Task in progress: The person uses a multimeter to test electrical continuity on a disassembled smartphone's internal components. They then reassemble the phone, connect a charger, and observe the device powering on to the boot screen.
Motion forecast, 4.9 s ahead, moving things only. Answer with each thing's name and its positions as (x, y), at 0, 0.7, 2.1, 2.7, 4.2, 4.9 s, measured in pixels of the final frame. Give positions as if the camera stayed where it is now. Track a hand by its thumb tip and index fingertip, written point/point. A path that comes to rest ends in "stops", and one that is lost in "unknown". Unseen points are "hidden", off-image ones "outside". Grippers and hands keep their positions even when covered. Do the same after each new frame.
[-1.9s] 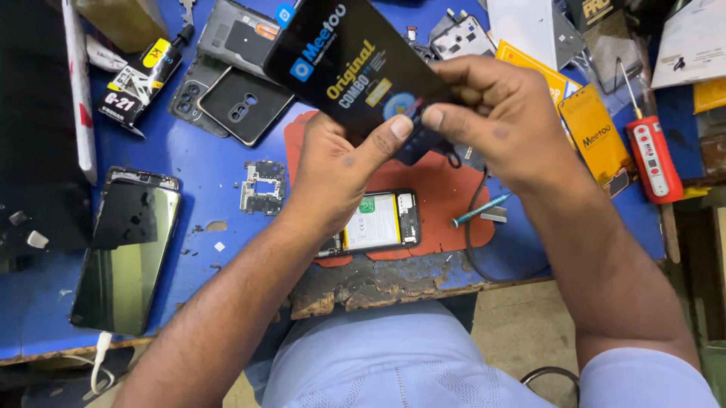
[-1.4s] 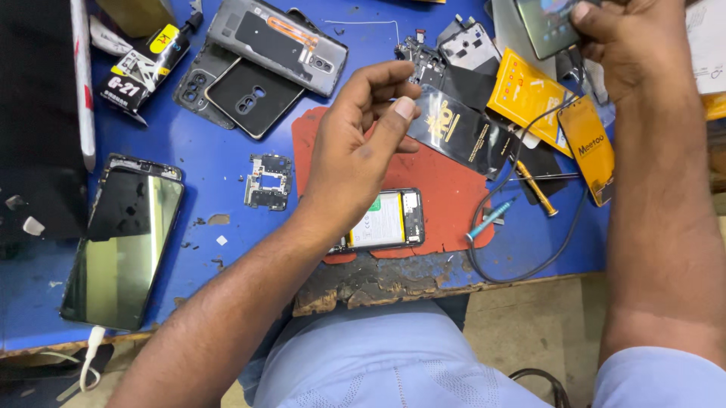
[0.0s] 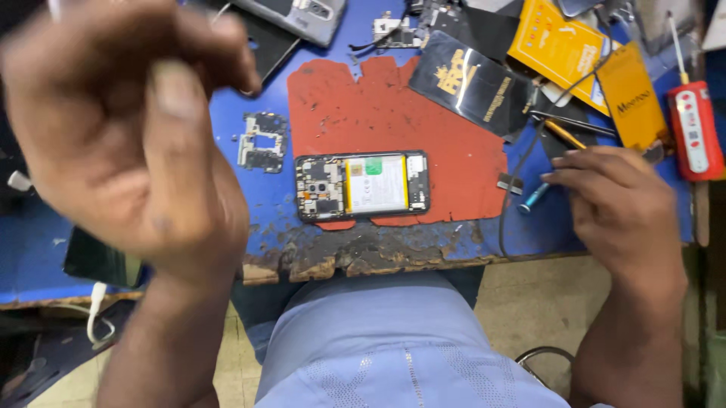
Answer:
black OnePlus phone with exposed back: (362, 186) (343, 191) (384, 71) (393, 4) (347, 66) (337, 71)
left hand: (152, 96)/(143, 80) (321, 246)/(293, 161) outside/(328, 2) (381, 43)/(408, 38) (431, 156)/outside (417, 147)/(379, 4)
right hand: (570, 185)/(556, 177) (373, 234)/(362, 180) (414, 129)/(409, 87) (414, 101)/(408, 51) (432, 180)/(472, 70) (418, 177)/(459, 50)

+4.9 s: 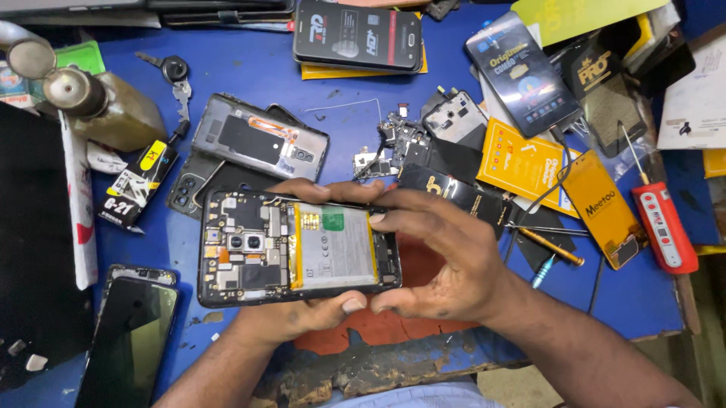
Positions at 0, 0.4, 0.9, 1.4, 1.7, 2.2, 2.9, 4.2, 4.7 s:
black OnePlus phone with exposed back: (299, 247) (293, 241) (291, 228) (296, 228) (297, 230) (302, 235) (300, 234) (296, 240) (303, 236)
left hand: (361, 297)/(322, 202) (353, 296)/(322, 199) (350, 291)/(323, 181) (356, 292)/(326, 183) (356, 295)/(329, 184) (358, 302)/(333, 197) stops
right hand: (372, 310)/(382, 220) (370, 318)/(378, 225) (371, 311)/(385, 238) (379, 319)/(389, 243) (378, 325)/(391, 247) (380, 322)/(396, 252) (378, 322)/(394, 254) (378, 322)/(398, 222) (369, 309)/(372, 224)

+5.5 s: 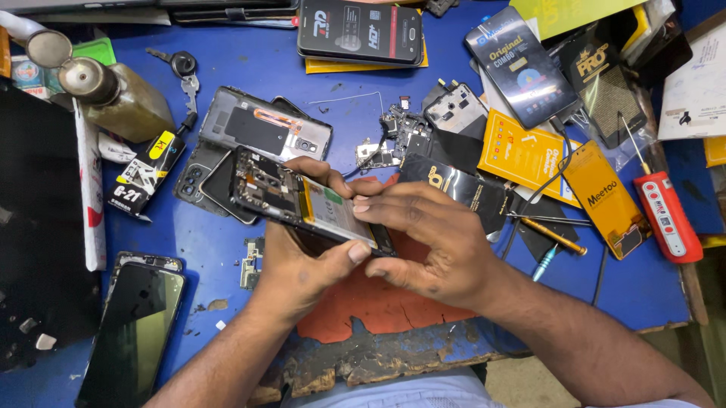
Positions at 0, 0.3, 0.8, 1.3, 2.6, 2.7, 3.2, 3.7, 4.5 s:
black OnePlus phone with exposed back: (311, 204) (321, 203) (349, 162) (327, 192) (307, 184) (307, 185) (309, 187) stops
left hand: (366, 248)/(328, 168) (368, 233)/(323, 165) (290, 185)/(348, 161) (261, 198)/(357, 160) (236, 179)/(354, 155) (237, 179)/(354, 155) (238, 179)/(356, 158) (238, 179)/(358, 157) (243, 178)/(361, 155)
right hand: (367, 277)/(364, 209) (363, 255)/(358, 202) (381, 218)/(376, 180) (358, 246)/(346, 199) (411, 192)/(400, 182) (413, 192)/(401, 183) (407, 193)/(397, 185) (407, 197)/(396, 184) (402, 200)/(392, 190)

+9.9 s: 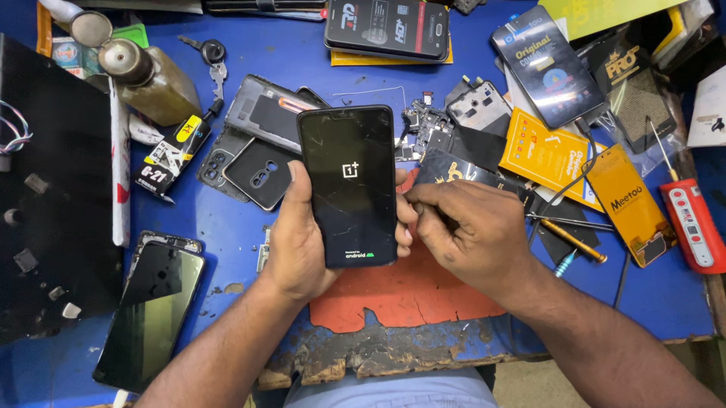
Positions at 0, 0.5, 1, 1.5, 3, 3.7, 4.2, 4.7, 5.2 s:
black OnePlus phone with exposed back: (349, 186) (348, 189) (350, 188) (334, 182) (363, 196) stops
left hand: (285, 160)/(399, 173) (284, 154)/(396, 184) (286, 159)/(398, 178) (270, 160)/(376, 166) (301, 179)/(393, 184) stops

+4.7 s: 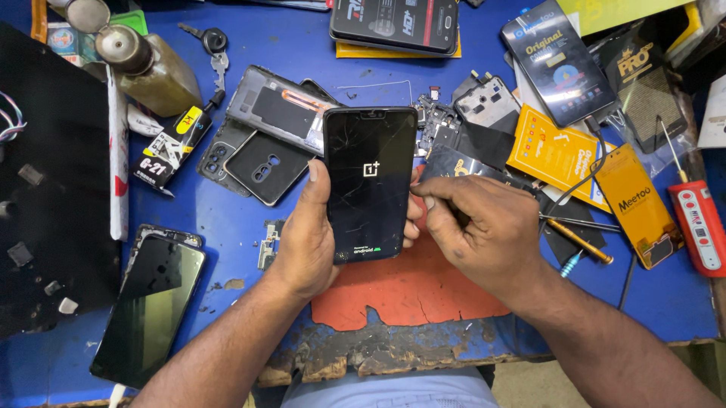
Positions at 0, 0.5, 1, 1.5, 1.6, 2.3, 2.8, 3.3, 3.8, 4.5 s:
black OnePlus phone with exposed back: (370, 184) (370, 184) (372, 184) (406, 218) (407, 218) (401, 210) (398, 207) (389, 195) (387, 193) (382, 184)
left hand: (309, 158)/(405, 170) (308, 160)/(404, 171) (311, 161)/(403, 173) (368, 195)/(413, 238) (368, 195)/(414, 239) (356, 179)/(417, 218) (351, 174)/(417, 215) (337, 165)/(415, 195) (335, 163)/(416, 190) (325, 153)/(409, 174)
right hand: (427, 197)/(424, 191) (426, 195)/(424, 187) (428, 192)/(427, 179) (413, 205)/(432, 159) (422, 194)/(434, 162) (424, 202)/(433, 154) (476, 158)/(439, 156) (473, 161)/(443, 146) (464, 164)/(438, 146) (460, 160)/(441, 138)

